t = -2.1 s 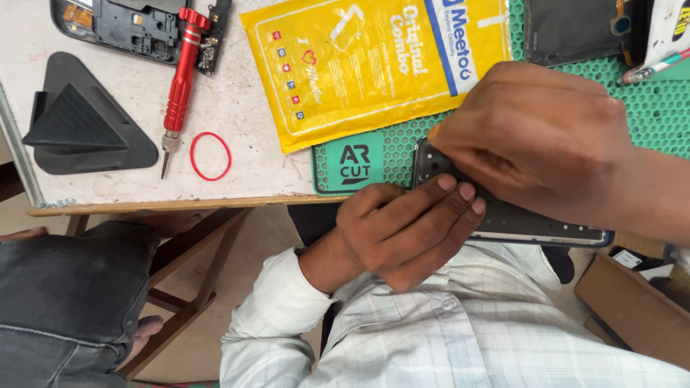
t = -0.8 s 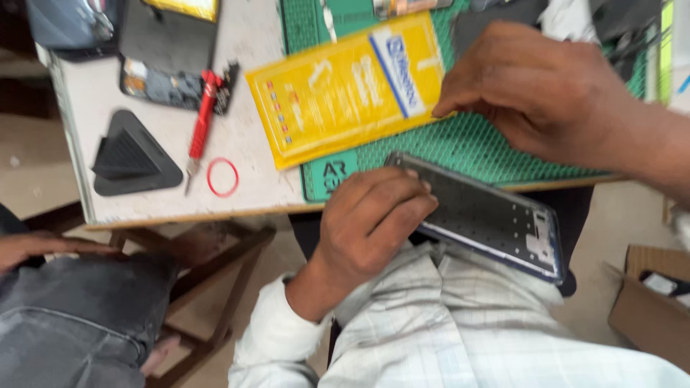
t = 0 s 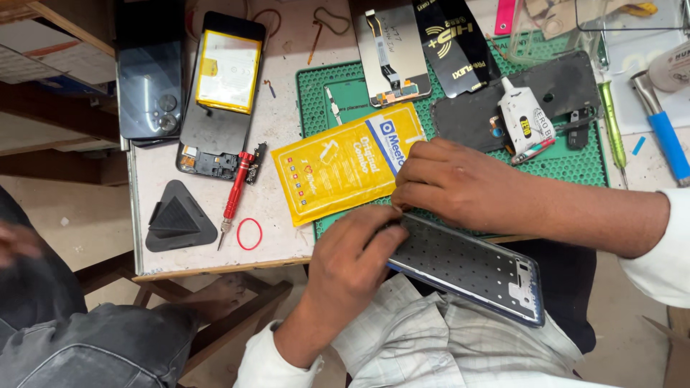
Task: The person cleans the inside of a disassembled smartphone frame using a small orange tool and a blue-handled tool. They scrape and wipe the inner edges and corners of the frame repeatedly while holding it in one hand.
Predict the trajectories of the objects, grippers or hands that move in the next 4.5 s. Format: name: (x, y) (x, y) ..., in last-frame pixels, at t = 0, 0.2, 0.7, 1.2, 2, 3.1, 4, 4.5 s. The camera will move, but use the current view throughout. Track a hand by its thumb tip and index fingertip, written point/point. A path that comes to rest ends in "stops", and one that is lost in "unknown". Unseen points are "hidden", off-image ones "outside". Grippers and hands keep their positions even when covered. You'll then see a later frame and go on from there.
blue-edged smartphone frame: (458, 264) (459, 264) (473, 262) (453, 308) (481, 232) (468, 209) (469, 236) (460, 275)
small flat metal scraper blade: hidden hidden hidden hidden hidden hidden (488, 157) (479, 177)
left hand: (390, 243)/(398, 228) (387, 241)/(397, 225) (402, 255)/(406, 259) (401, 278)/(399, 260) (447, 188)/(440, 150) (472, 244)/(428, 116) (422, 196)/(436, 130) (408, 231)/(435, 158)
right hand: (422, 216)/(403, 201) (421, 212)/(405, 200) (474, 204)/(471, 199) (452, 251)/(446, 245) (480, 209)/(479, 196) (480, 181)/(485, 167) (518, 154)/(506, 147) (486, 173)/(497, 155)

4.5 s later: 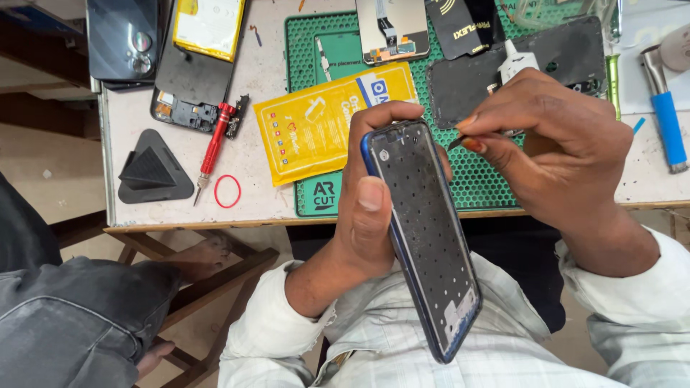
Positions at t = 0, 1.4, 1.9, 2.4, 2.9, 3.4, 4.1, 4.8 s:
blue-edged smartphone frame: (423, 237) (453, 197) (448, 164) (485, 173) (540, 185) (561, 203) (560, 210) (559, 230)
left hand: (369, 185)/(413, 119) (446, 219)/(409, 173) (466, 179)/(448, 153) (481, 171)/(481, 159) (503, 190)/(497, 175) (516, 210)/(506, 184) (488, 205)/(474, 176) (491, 187)/(501, 170)
right hand: (465, 138)/(476, 119) (506, 157)/(491, 147) unknown

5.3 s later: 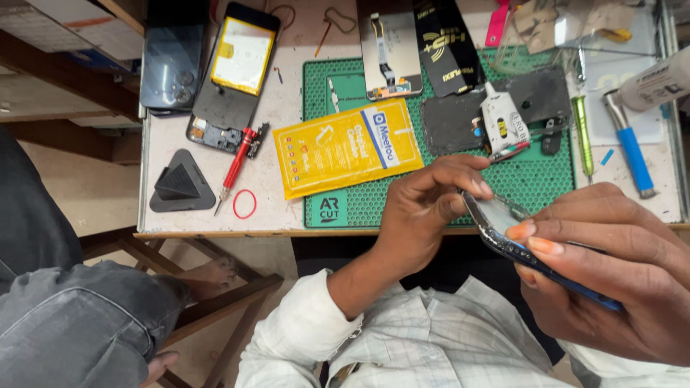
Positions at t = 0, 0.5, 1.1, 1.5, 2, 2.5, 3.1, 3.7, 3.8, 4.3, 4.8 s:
blue-edged smartphone frame: (512, 239) (506, 196) (499, 173) (485, 166) (475, 212) (488, 262) (499, 269) (499, 273) (497, 264) (489, 259) (486, 246)
small flat metal scraper blade: hidden hidden (557, 126) (557, 114) (538, 134) (606, 182) (612, 186) (606, 190) (596, 186) (579, 174) (561, 172)
left hand: (465, 206)/(478, 197) (496, 204)/(481, 177) (474, 184)/(455, 171) (462, 170)/(450, 151) (411, 156)/(496, 158) (408, 150)/(476, 160) (404, 165)/(476, 165) (399, 177)/(470, 173) (388, 175)/(458, 168) (379, 182)/(451, 175) (427, 259)/(463, 177)
right hand: (519, 257)/(552, 236) (517, 200)/(540, 173) (519, 168)/(527, 135) (531, 147)/(527, 124) (525, 159)/(518, 144) (540, 237)/(563, 176) (552, 243)/(568, 182) (579, 259)/(579, 197) (571, 252)/(570, 190) (552, 230)/(549, 181) (519, 201)/(532, 180)

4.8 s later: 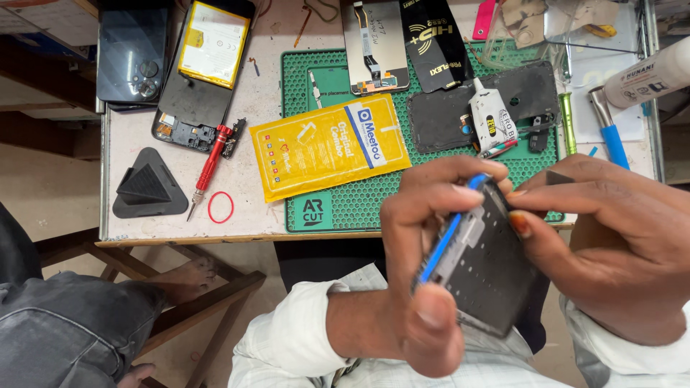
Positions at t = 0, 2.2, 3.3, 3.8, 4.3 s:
blue-edged smartphone frame: (483, 261) (386, 213) (422, 217) (433, 231) (424, 232)
left hand: (427, 287)/(460, 189) (312, 221)/(334, 152) (400, 261)/(371, 207) (378, 241)/(371, 221) (347, 219)/(353, 199)
right hand: (513, 208)/(527, 187) outside (449, 202)/(446, 189) (452, 186)/(432, 178) (387, 188)/(369, 179)

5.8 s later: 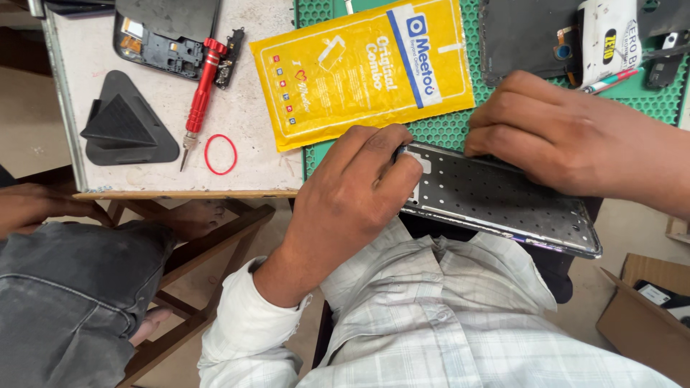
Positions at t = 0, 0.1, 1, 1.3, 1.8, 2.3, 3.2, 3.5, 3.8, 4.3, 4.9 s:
blue-edged smartphone frame: (496, 200) (496, 201) (476, 199) (475, 204) (473, 212) (479, 211) (473, 219) (476, 216) (478, 216) (474, 224) (481, 225)
left hand: (395, 172)/(400, 167) (395, 171)/(398, 167) (391, 172)/(392, 163) (389, 178)/(389, 170) (391, 177)/(388, 175) (391, 174)/(388, 177) (390, 180)/(388, 177) (389, 180)/(387, 179) (391, 181)/(386, 182) (390, 179)/(389, 178) (388, 181)/(395, 177)
right hand: (513, 166)/(478, 139) (524, 170)/(488, 142) (457, 154)/(450, 140) (445, 156)/(444, 141) (445, 157)/(440, 142) (473, 167)/(470, 151) (435, 158)/(430, 146) (438, 156)/(435, 147) (439, 158)/(436, 147) (429, 157)/(426, 143) (427, 162)/(425, 150)

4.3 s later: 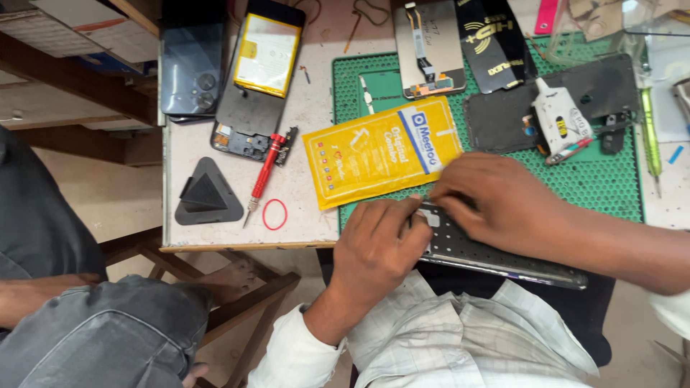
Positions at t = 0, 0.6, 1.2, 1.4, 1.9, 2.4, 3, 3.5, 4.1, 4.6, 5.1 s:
blue-edged smartphone frame: (491, 253) (497, 255) (491, 259) (506, 273) (534, 310) (573, 341) (550, 355) (551, 360) (560, 335) (532, 314) (546, 329)
left hand: (416, 221)/(416, 219) (414, 223)/(420, 218) (422, 233)/(425, 223) (444, 243)/(443, 240) (492, 284)/(502, 271) (543, 347)/(553, 330) (545, 353)/(547, 334) (551, 349)/(552, 334) (516, 308)/(539, 303) (483, 268)/(485, 252) (514, 268)/(491, 244)
right hand: (447, 203)/(443, 192) (445, 206)/(443, 197) (482, 180)/(480, 168) (467, 217)/(465, 195) (504, 247)/(501, 228) (533, 277)/(529, 256) (542, 301)/(557, 295) (541, 297)/(555, 294) (608, 298)/(611, 303) (615, 268)/(556, 222) (593, 283)/(535, 248)

